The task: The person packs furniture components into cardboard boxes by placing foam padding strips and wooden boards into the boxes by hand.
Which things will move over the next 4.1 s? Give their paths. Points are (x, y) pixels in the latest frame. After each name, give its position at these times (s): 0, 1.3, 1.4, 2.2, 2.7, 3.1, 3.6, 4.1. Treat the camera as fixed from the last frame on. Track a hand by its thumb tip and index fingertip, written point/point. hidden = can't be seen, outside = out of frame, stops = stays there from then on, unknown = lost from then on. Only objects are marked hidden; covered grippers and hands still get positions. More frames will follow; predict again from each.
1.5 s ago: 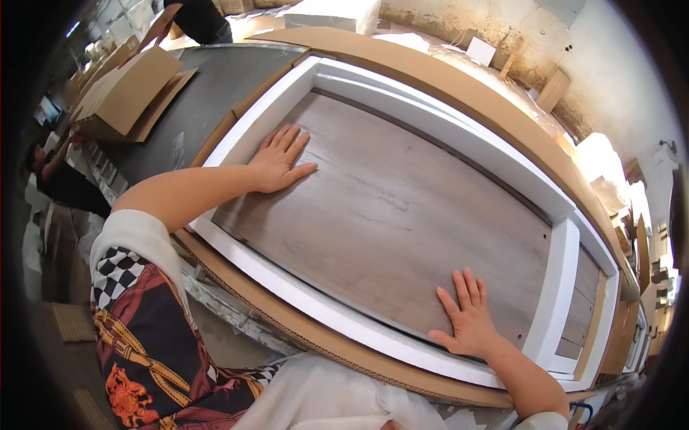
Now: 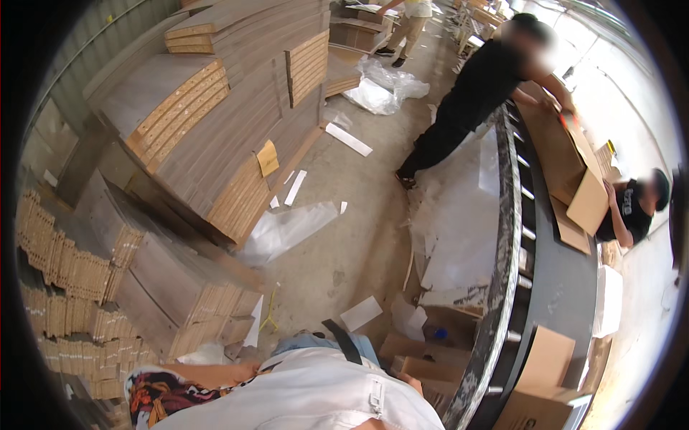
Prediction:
grey wood-grain boards: (340, 67) (340, 67) (340, 67) (340, 67) (325, 66) (332, 59) (344, 46) (342, 10)
left hand: (260, 359)/(263, 358) (362, 92)/(361, 96) (369, 86)/(368, 90) (327, 87)/(325, 93) (327, 87)/(319, 95) (322, 70)/(325, 80) (346, 45)/(340, 58) (365, 20)/(352, 26)
right hand: (400, 380)/(401, 375) (425, 150)/(427, 155) (424, 142)/(426, 147) (370, 69)/(373, 73) (351, 71)/(356, 79) (360, 62)/(365, 69) (377, 52)/(379, 59) (363, 26)/(356, 33)

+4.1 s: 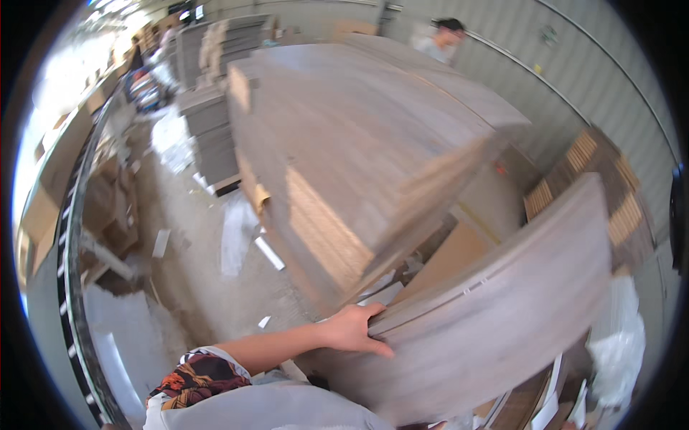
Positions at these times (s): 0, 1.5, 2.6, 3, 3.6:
grey wood-grain boards: (490, 328) (78, 132) (58, 132) (57, 150) (54, 135)
left hand: (386, 355)/(379, 317) (60, 163)/(59, 176) (35, 176)/(30, 182) (38, 186)/(41, 195) (35, 171)/(37, 179)
right hand: (463, 396)/(458, 385) (117, 114)/(114, 123) (77, 132)/(76, 139) (86, 117)/(80, 129) (70, 119)/(75, 120)

